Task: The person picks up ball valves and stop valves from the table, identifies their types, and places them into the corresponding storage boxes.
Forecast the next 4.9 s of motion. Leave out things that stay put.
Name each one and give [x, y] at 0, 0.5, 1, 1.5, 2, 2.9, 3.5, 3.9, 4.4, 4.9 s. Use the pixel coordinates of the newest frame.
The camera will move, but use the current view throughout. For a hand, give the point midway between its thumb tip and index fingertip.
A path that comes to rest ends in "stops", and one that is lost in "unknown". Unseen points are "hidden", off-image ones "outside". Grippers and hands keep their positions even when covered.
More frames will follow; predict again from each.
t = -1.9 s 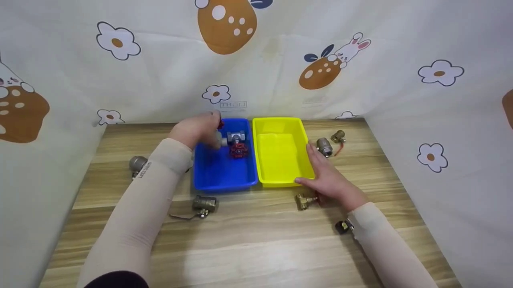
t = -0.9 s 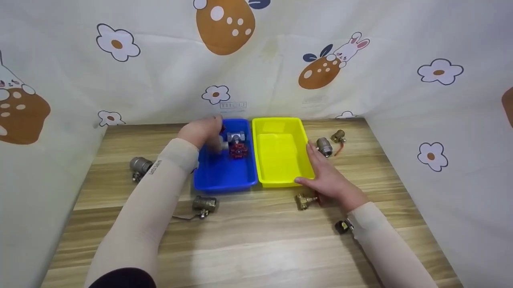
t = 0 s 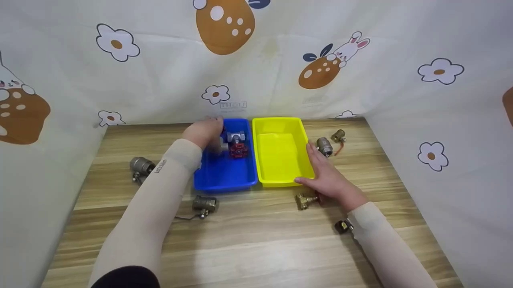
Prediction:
left hand: [217, 139] [217, 138] [217, 138] [216, 140] [216, 141] [217, 139] [217, 135] [204, 142] [202, 148] [203, 155]

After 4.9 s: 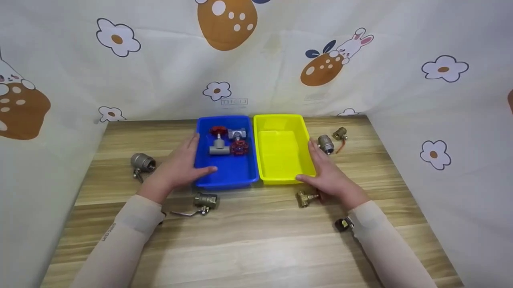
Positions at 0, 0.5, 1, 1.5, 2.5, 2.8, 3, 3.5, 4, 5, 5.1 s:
left hand: [204, 152] [204, 161] stops
right hand: [300, 161] [300, 161] [300, 161] [300, 161] [300, 161] [303, 156] [310, 155] [316, 164] [321, 170] [319, 174] [319, 175]

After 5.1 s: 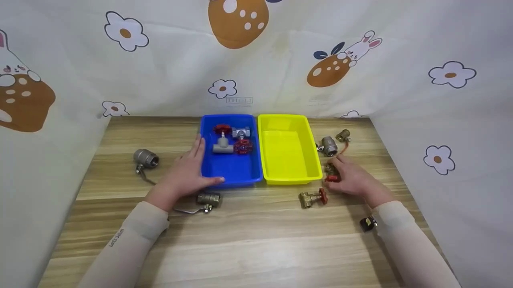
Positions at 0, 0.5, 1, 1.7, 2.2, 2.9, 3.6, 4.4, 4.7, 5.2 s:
small brass stop valve with red handwheel: [331, 172] [331, 171] [330, 171] [335, 168] [339, 163] [331, 159] [310, 158] [284, 155] [273, 153] [260, 152]
right hand: [322, 176] [321, 177] [320, 176] [325, 173] [328, 167] [319, 164] [299, 163] [273, 160] [263, 159] [250, 158]

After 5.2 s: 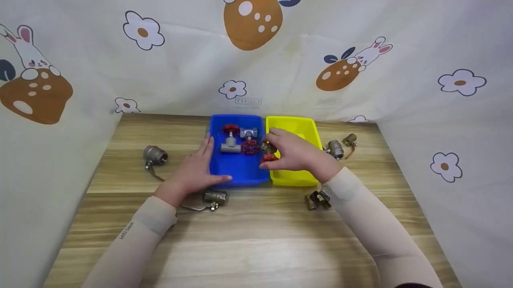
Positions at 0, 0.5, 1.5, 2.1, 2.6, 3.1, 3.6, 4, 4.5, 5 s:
small brass stop valve with red handwheel: [269, 152] [257, 150] [236, 150] [227, 153] [223, 157] [221, 159] [221, 160] [221, 160] [221, 160] [225, 166]
right hand: [258, 158] [248, 157] [226, 156] [221, 159] [215, 161] [215, 164] [219, 170] [219, 169] [219, 170] [219, 157]

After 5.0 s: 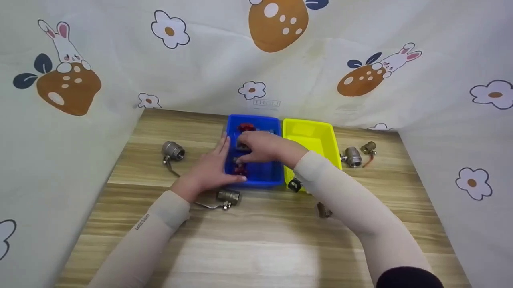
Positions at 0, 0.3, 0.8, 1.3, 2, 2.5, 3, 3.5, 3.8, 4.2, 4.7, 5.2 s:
right hand: [235, 157] [251, 156] [293, 156] [329, 162] [338, 187] [334, 207] [327, 212] [325, 213] [323, 215] [327, 217] stops

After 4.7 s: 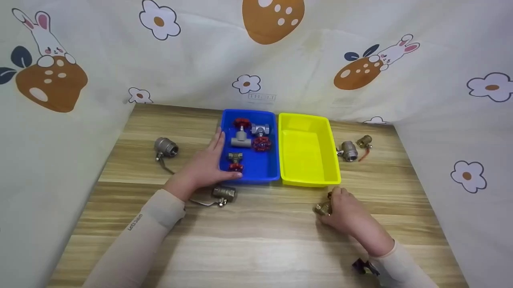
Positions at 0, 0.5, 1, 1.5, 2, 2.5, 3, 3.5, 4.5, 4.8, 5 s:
long-stemmed brass stop valve with red handwheel: [326, 206] [326, 206] [325, 207] [319, 200] [311, 186] [305, 177] [301, 174] [299, 172] [292, 164] [289, 162] [287, 161]
right hand: [322, 211] [324, 212] [321, 216] [316, 208] [305, 191] [301, 181] [297, 178] [295, 175] [285, 167] [282, 165] [280, 164]

